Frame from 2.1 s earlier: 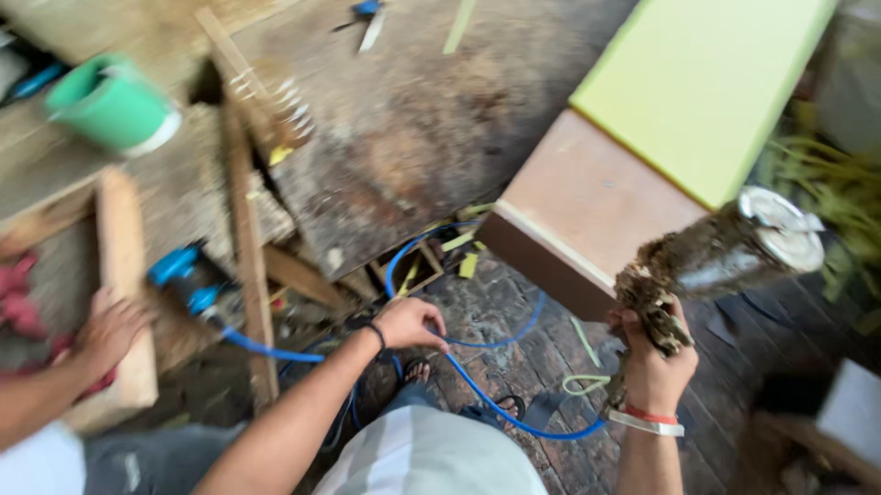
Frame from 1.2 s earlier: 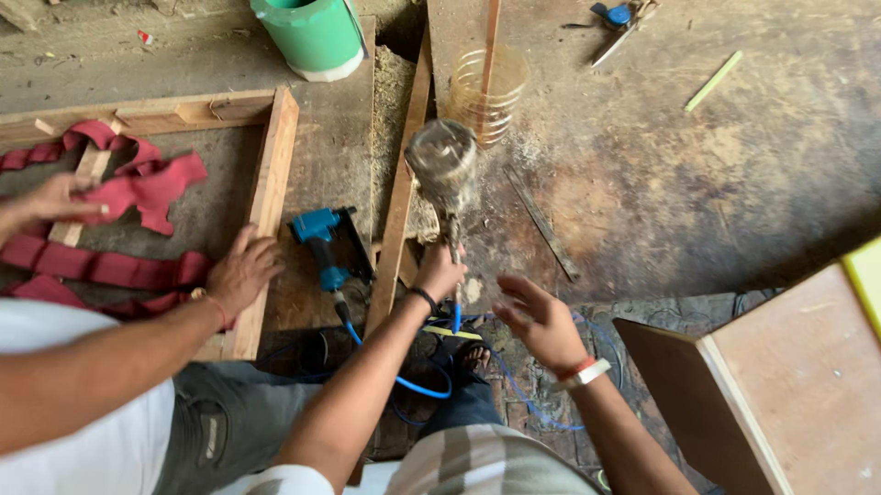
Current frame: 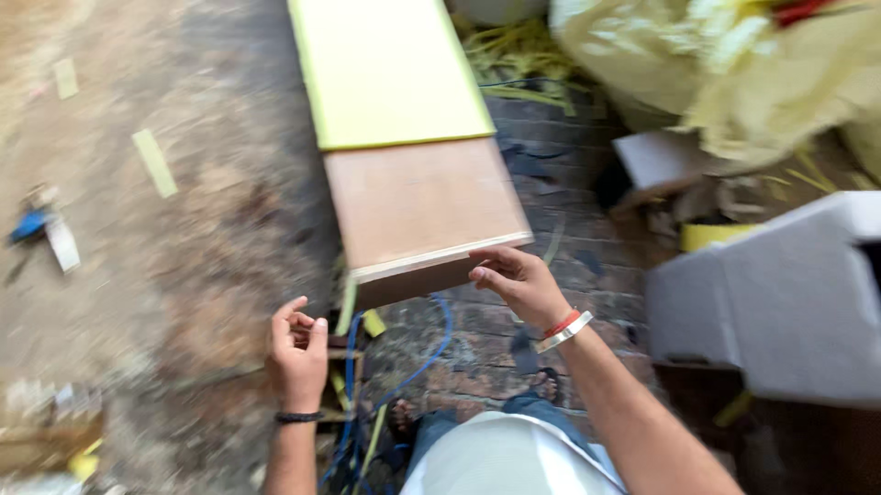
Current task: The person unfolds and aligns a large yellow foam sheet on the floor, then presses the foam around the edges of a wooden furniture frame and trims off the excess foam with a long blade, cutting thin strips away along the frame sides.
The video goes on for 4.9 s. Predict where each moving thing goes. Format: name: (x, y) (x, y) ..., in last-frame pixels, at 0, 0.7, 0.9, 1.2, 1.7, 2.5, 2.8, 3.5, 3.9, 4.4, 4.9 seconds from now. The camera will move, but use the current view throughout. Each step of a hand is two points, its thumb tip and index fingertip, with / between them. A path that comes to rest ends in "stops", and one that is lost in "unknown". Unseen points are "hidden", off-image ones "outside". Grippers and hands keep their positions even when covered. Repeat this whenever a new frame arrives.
long flexible yellow foam sheet: hidden outside outside outside (797, 43) (699, 127) (649, 127) (592, 405) (555, 475) outside (459, 386)
left hand: (321, 321)/(302, 302) (667, 279)/(670, 268) (679, 279)/(682, 270) (696, 246)/(699, 241) (621, 117)/(630, 138) (641, 171)/(625, 161) (619, 219)/(601, 203) outside outside outside outside
right hand: (478, 273)/(471, 255) outside outside outside outside/(845, 140) (717, 119)/(714, 116) (657, 74)/(652, 49) (573, 268)/(550, 276) (547, 302)/(528, 316) (540, 356)/(495, 324) (486, 358)/(447, 381)

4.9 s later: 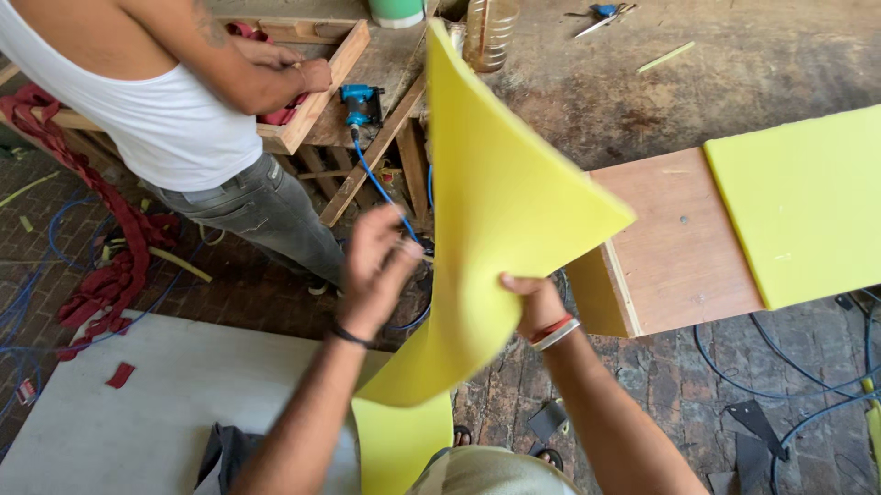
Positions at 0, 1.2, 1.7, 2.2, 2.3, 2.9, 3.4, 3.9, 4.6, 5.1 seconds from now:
long flexible yellow foam sheet: (489, 247) (630, 270) (644, 278) (647, 268) (643, 275) (646, 274) (638, 277) (639, 271) (628, 274) (629, 273)
left hand: (411, 250)/(392, 213) (611, 196)/(596, 177) (623, 200)/(611, 184) (610, 194)/(597, 179) (612, 197)/(598, 183) (612, 201)/(599, 186) (613, 202)/(597, 186) (612, 201)/(600, 184) (610, 204)/(595, 189) (606, 206)/(591, 190)
right hand: (507, 276)/(490, 255) (678, 334)/(728, 338) (676, 342)/(714, 350) (678, 342)/(712, 347) (677, 342)/(709, 347) (671, 345)/(701, 350) (669, 342)/(697, 349) (672, 338)/(700, 345) (600, 361)/(613, 382) (604, 363)/(621, 380)

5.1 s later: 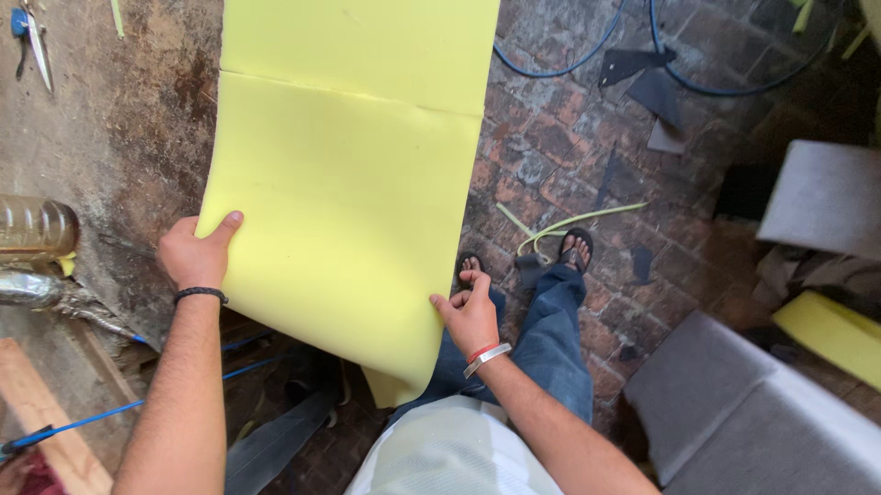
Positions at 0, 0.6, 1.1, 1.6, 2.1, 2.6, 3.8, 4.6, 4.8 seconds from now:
long flexible yellow foam sheet: (337, 227) (334, 216) (329, 210) (325, 220) (293, 235) (304, 226) (265, 178) (84, 158) (84, 160)
left hand: (241, 211)/(214, 218) (243, 200)/(218, 206) (243, 190)/(220, 197) (246, 186)/(219, 188) (223, 237)/(205, 233) (269, 231)/(234, 212) (298, 230)/(265, 213) (44, 253)/(20, 210) (38, 260)/(10, 214)
right hand: (434, 299)/(464, 279) (359, 166)/(362, 97) (334, 151)/(341, 83) (255, 134)/(245, 64) (241, 128)/(236, 55) (324, 185)/(321, 129) (349, 105)/(360, 109) (242, 14)/(256, 24) (253, 17)/(260, 37)

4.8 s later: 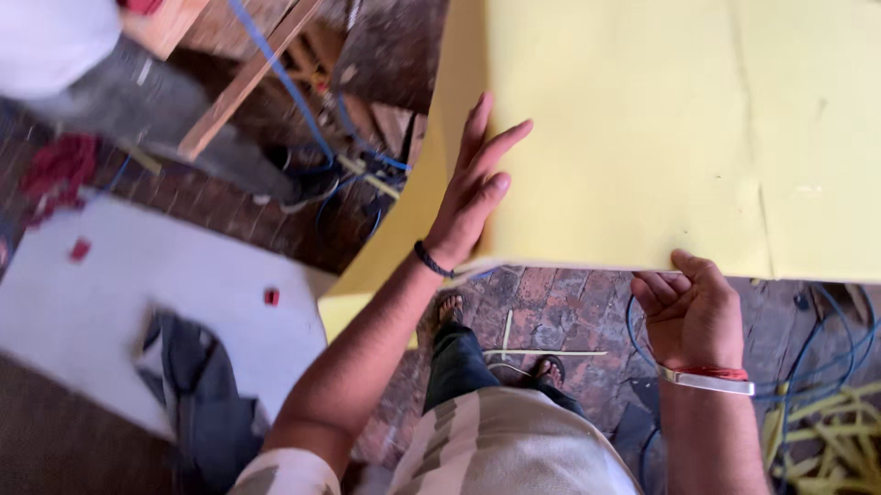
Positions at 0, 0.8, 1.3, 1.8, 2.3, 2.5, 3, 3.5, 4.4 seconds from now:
long flexible yellow foam sheet: (564, 151) (509, 179) (500, 191) (468, 202) (478, 226) (474, 222) (462, 224) (472, 212) (436, 226)
left hand: (507, 178)/(524, 125) (420, 257)/(441, 271) (431, 263)/(443, 272) (349, 279)/(352, 282) (406, 293)/(408, 305) (413, 298)/(414, 307) (378, 290)/(384, 292) (395, 271)/(403, 276) (421, 274)/(423, 278)
right hand: (689, 253)/(670, 247) (629, 270)/(610, 268) (623, 266)/(608, 272) (612, 259)/(599, 265) (607, 260)/(595, 264) (603, 271)/(588, 285) (581, 287)/(569, 296) (535, 317)/(544, 311) (470, 271)/(463, 258)

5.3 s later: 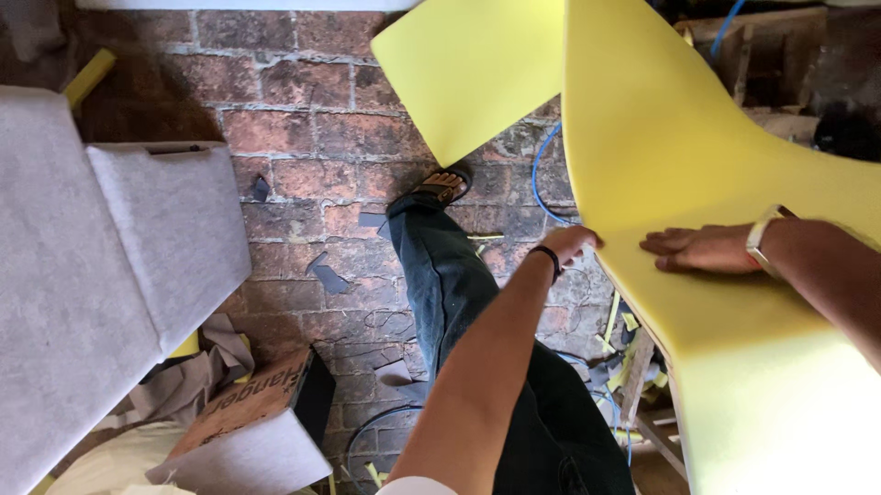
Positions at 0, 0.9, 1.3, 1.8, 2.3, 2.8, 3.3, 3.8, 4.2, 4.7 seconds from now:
long flexible yellow foam sheet: (674, 193) (698, 207) (699, 222) (836, 282) (839, 318) (738, 331) (691, 354) (678, 388) (760, 484) outside
foam-topped wooden furniture frame: (785, 426) (785, 426) (785, 426) (785, 426) (785, 426) (785, 426) (785, 426) (785, 426) (785, 426) outside
left hand: (620, 236)/(617, 243) (646, 294)/(677, 258) (654, 367)/(684, 327) (712, 380)/(698, 324) outside (750, 227)/(743, 253) (595, 278)/(597, 304) (591, 302)/(595, 319) (702, 343)/(680, 357) (753, 378)/(700, 374)
right hand: (653, 263)/(639, 241) (652, 265)/(645, 237) (644, 276)/(643, 264) outside outside outside outside (838, 431)/outside outside outside

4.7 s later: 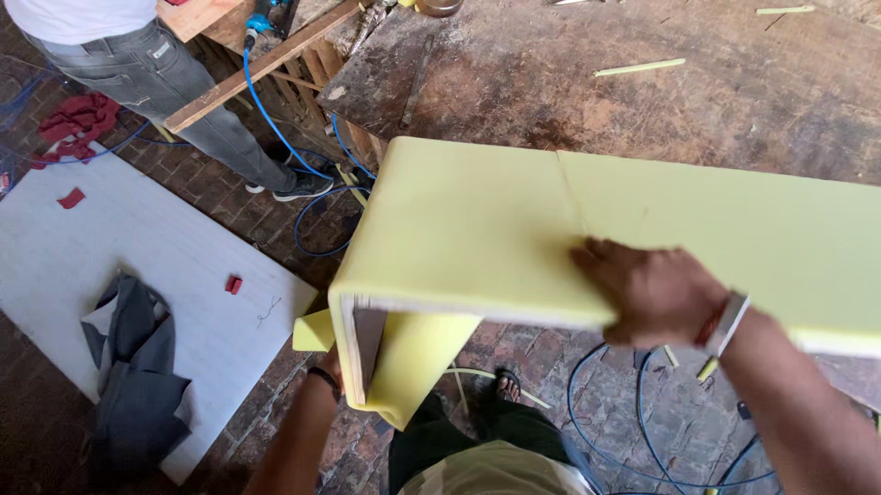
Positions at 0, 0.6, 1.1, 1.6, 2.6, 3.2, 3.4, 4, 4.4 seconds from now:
long flexible yellow foam sheet: (440, 241) (360, 313) (369, 311) (358, 280) (345, 176) (339, 268) (364, 306) (386, 256) (377, 200)
foam-topped wooden furniture frame: (661, 241) (561, 125) (530, 102) (552, 108) (449, 104) (514, 106) (532, 132) (583, 84) (611, 97)
long flat metal blade: (417, 80) hidden hidden hidden (396, 65) outside (461, 14) outside outside
left hand: (368, 309)/(394, 318) (317, 229)/(342, 254) (340, 206)/(317, 214) (374, 137)/(337, 99) (329, 151)/(301, 87) (348, 145)/(318, 77) (354, 171)/(327, 110) (356, 84)/(349, 34) (350, 74)/(355, 38)
right hand: (603, 318)/(569, 247) (568, 82)/(544, 44) (554, 68)/(542, 23) (566, 75)/(561, 37) (389, 120)/(399, 115) outside (526, 37)/(531, 39) outside outside

